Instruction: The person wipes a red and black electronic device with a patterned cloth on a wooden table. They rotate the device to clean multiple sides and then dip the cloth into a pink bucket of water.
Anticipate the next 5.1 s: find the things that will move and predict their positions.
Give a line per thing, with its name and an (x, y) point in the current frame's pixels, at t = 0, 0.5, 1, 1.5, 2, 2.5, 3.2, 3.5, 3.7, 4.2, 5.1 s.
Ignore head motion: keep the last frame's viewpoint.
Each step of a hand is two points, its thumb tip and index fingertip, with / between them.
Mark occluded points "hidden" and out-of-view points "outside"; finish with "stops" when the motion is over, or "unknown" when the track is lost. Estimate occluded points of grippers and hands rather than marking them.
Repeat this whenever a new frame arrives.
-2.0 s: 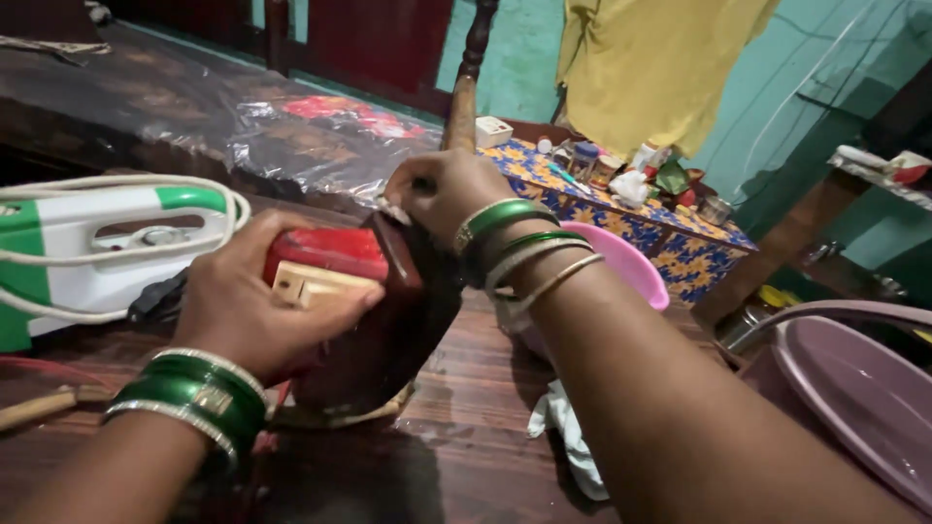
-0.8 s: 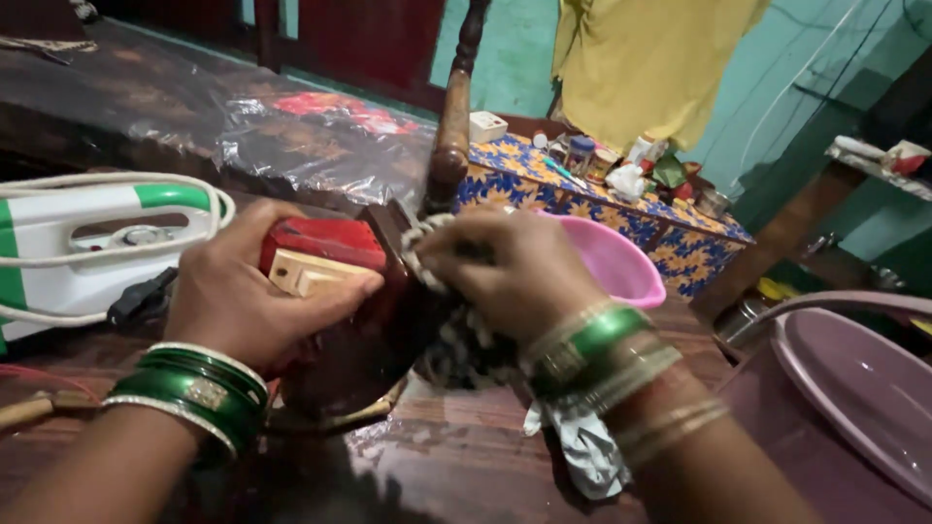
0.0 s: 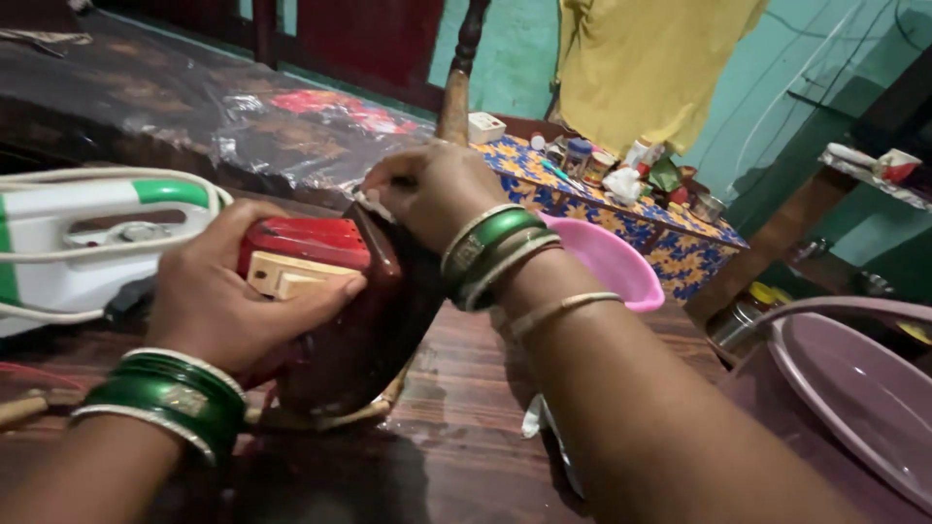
red and black clothes iron: (347, 306) (335, 306) (358, 305) (364, 302) (367, 304) (364, 304) (338, 296) (326, 297) (341, 302) (341, 314) (333, 304)
leopard-print cloth: (373, 207) (356, 217) (386, 220) (397, 244) (444, 263) (421, 272) (394, 214) (388, 208) (398, 205) (452, 270) (445, 269)
left hand: (352, 280)/(301, 227) (351, 273)/(287, 235) (392, 281)/(320, 239) (391, 283)/(325, 242) (394, 285)/(330, 246) (386, 283)/(323, 233) (347, 262)/(286, 225) (348, 265)/(288, 224) (359, 280)/(299, 225) (359, 276)/(299, 231) (354, 261)/(276, 205)
right hand: (377, 192)/(373, 181) (347, 202)/(349, 196) (377, 233)/(370, 191) (402, 246)/(378, 254) (424, 216)/(400, 228) (383, 229)/(388, 215) (364, 186)/(368, 147) (350, 240)/(381, 174) (370, 221)/(384, 184) (391, 227)/(395, 207) (391, 216)/(397, 203)

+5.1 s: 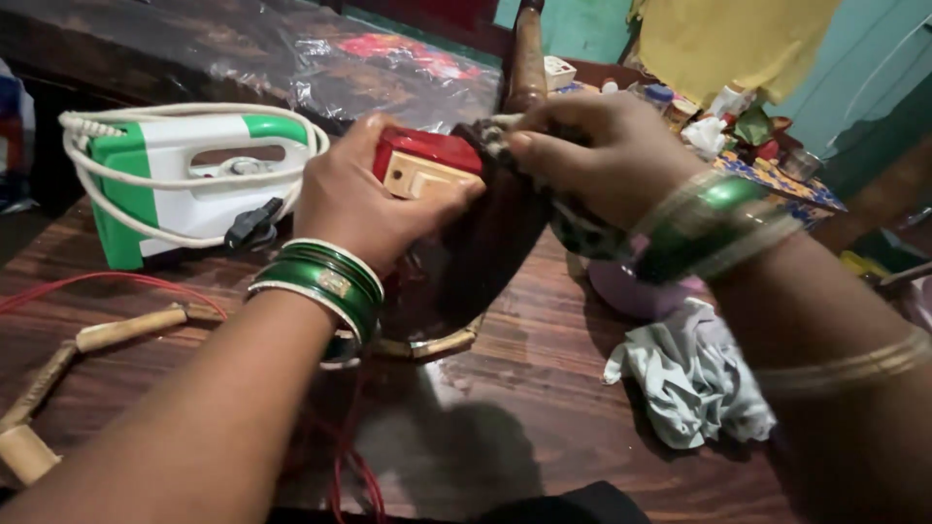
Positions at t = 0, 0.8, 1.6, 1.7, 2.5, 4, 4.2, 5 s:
red and black clothes iron: (449, 233) (468, 234) (442, 231) (436, 224) (459, 227) (449, 273) (439, 290) (441, 265)
leopard-print cloth: (561, 204) (564, 192) (519, 161) (564, 204) (520, 153) (496, 267) (514, 259) (446, 278)
left hand: (474, 189)/(397, 133) (496, 211)/(432, 165) (456, 190)/(394, 151) (448, 177)/(383, 147) (478, 199)/(415, 145) (501, 228)/(447, 212) (487, 230)/(458, 206) (465, 193)/(450, 205)
right hand: (513, 145)/(513, 134) (520, 147)/(526, 149) (479, 130)/(484, 131) (505, 160)/(497, 153) (490, 129)/(495, 124) (485, 286)/(503, 264) (504, 269)/(518, 255) (445, 298)/(448, 291)

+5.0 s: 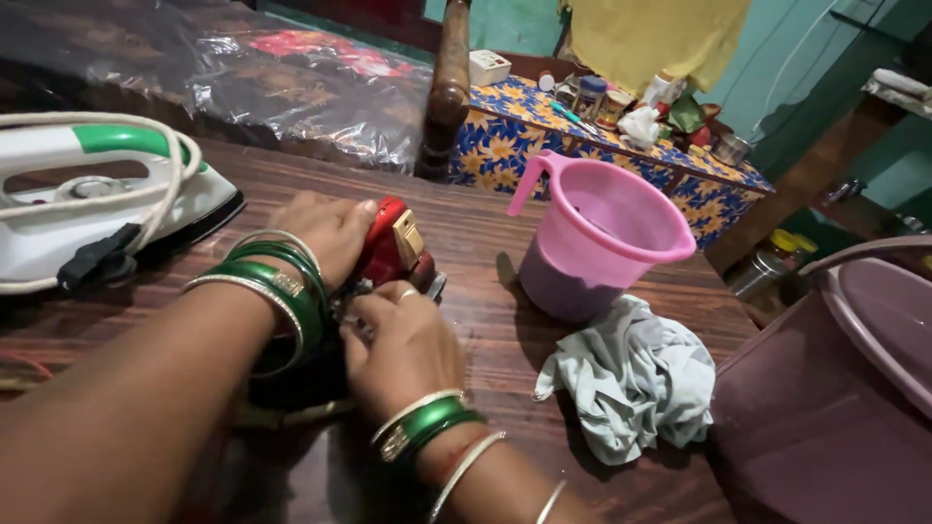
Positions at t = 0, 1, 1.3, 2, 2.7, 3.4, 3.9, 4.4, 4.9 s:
red and black clothes iron: (357, 284) (353, 299) (351, 297) (334, 304) (349, 300) (361, 289) (344, 282) (350, 292) (357, 271)
leopard-print cloth: (354, 303) (389, 286) (376, 310) (335, 189) (378, 334) (345, 373) (355, 397) (418, 299) (342, 345)
left hand: (374, 200)/(364, 214) (393, 213)/(378, 212) (394, 213)/(375, 214) (337, 191)/(320, 191) (377, 259)/(356, 219) (376, 255)/(361, 220) (360, 252)/(342, 215) (364, 225)/(347, 217) (359, 253)/(334, 214)
right hand: (354, 327)/(358, 318) (389, 298)/(397, 282) (374, 316)/(382, 298) (339, 192)/(351, 181) (386, 327)/(397, 335) (375, 334)/(387, 339) (429, 326)/(443, 332) (388, 301)/(407, 304) (348, 344)/(359, 342)

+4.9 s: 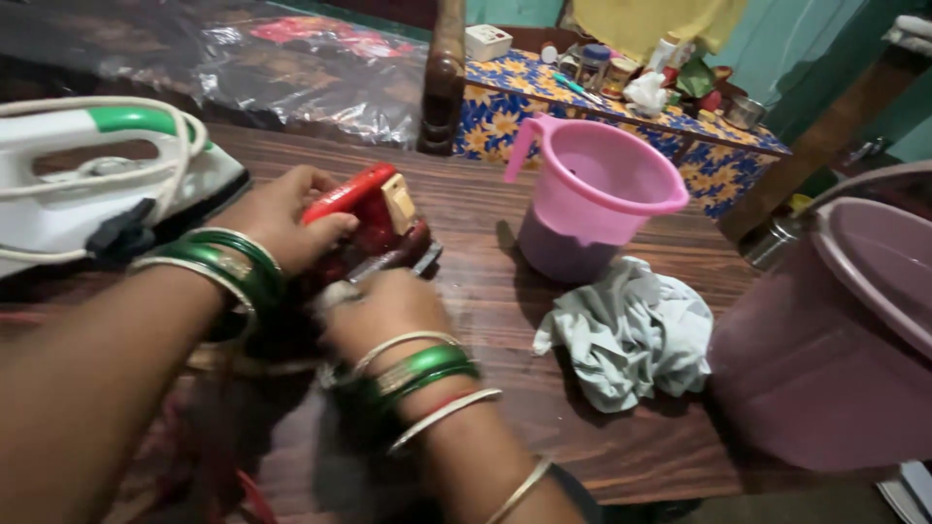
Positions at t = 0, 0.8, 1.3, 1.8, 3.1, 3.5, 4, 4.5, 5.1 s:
red and black clothes iron: (349, 245) (375, 274) (388, 274) (405, 248) (431, 244) (379, 223) (342, 211) (342, 213) (317, 222)
leopard-print cloth: (335, 313) (423, 319) (451, 284) (467, 272) (528, 232) (480, 237) (414, 247) (410, 256) (391, 105)
left hand: (349, 226)/(326, 191) (330, 255)/(374, 257) (355, 273)/(381, 262) (390, 326)/(346, 217) (425, 224)/(438, 195) (348, 158)/(352, 133) (308, 160)/(301, 167) (372, 111)/(346, 130) (297, 91)/(284, 116)
right hand: (339, 311)/(353, 311) (426, 284)/(434, 283) (456, 248)/(467, 242) (464, 240)/(477, 233) (496, 200)/(514, 197) (449, 195)/(479, 205) (412, 183)/(433, 156) (408, 183)/(423, 157) (359, 138)/(348, 95)

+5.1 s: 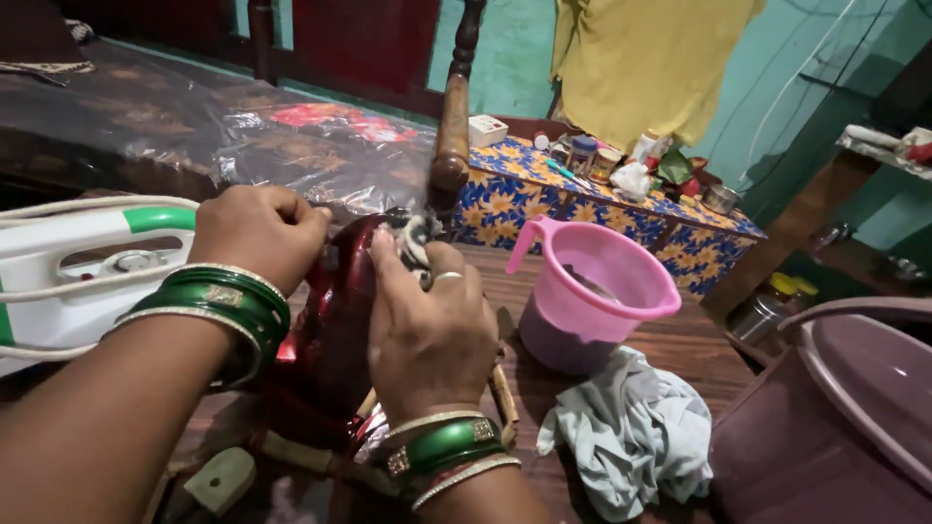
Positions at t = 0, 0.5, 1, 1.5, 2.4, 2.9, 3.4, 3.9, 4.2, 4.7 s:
red and black clothes iron: (332, 327) (331, 329) (336, 328) (337, 310) (334, 328) (332, 330) (310, 323) (286, 347) (277, 342) (251, 328)
leopard-print cloth: (414, 245) (418, 219) (433, 212) (401, 330) (425, 203) (416, 261) (371, 329) (374, 291) (375, 276) (346, 294)
left hand: (324, 213)/(309, 231) (321, 213)/(309, 225) (321, 213)/(315, 223) (318, 210)/(310, 217) (321, 214)/(316, 222) (313, 215)/(310, 224) (282, 216)/(278, 229) (255, 237)/(244, 254) (231, 239)/(221, 264) (186, 238)/(197, 268)
right hand: (384, 273)/(377, 237) (389, 244)/(385, 199) (389, 251)/(394, 220) (371, 365)/(372, 307) (384, 245)/(388, 196) (381, 309)/(374, 265) (332, 368)/(332, 300) (291, 208)/(309, 206) (298, 207)/(311, 202) (314, 254)/(309, 243)

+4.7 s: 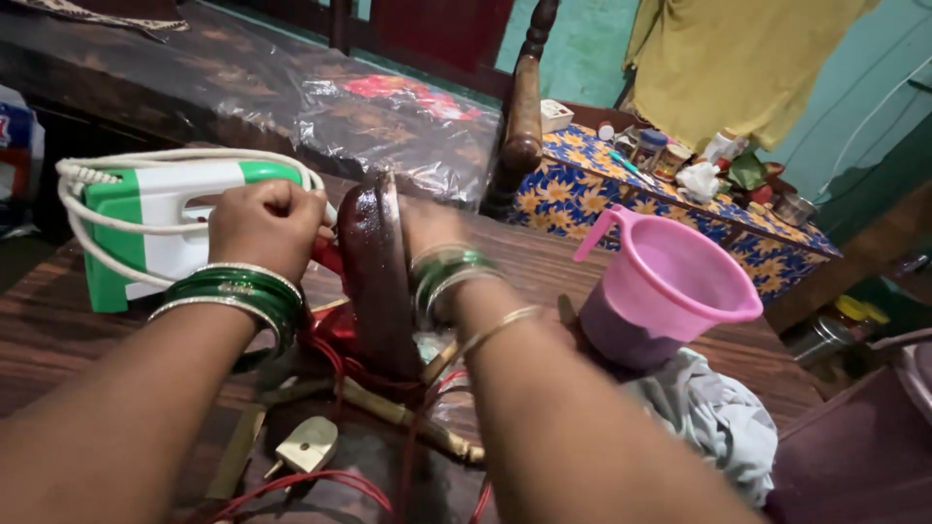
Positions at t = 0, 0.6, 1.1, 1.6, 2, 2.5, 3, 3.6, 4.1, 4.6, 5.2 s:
red and black clothes iron: (367, 284) (360, 282) (357, 289) (359, 283) (424, 278) (424, 278) hidden hidden hidden hidden hidden
leopard-print cloth: (438, 262) (404, 277) (402, 246) (468, 313) (615, 291) outside outside outside outside outside outside
left hand: (318, 196)/(323, 224) (313, 194)/(318, 221) (314, 203)/(316, 231) (324, 196)/(289, 173) (463, 105)/(417, 56) (899, 223)/(844, 195) outside/(922, 279) outside outside outside outside
right hand: (404, 222)/(398, 211) (402, 245)/(418, 248) (402, 239)/(407, 249) (472, 244)/(468, 258) (634, 204)/(607, 215) outside outside outside outside (904, 464)/(879, 459) outside

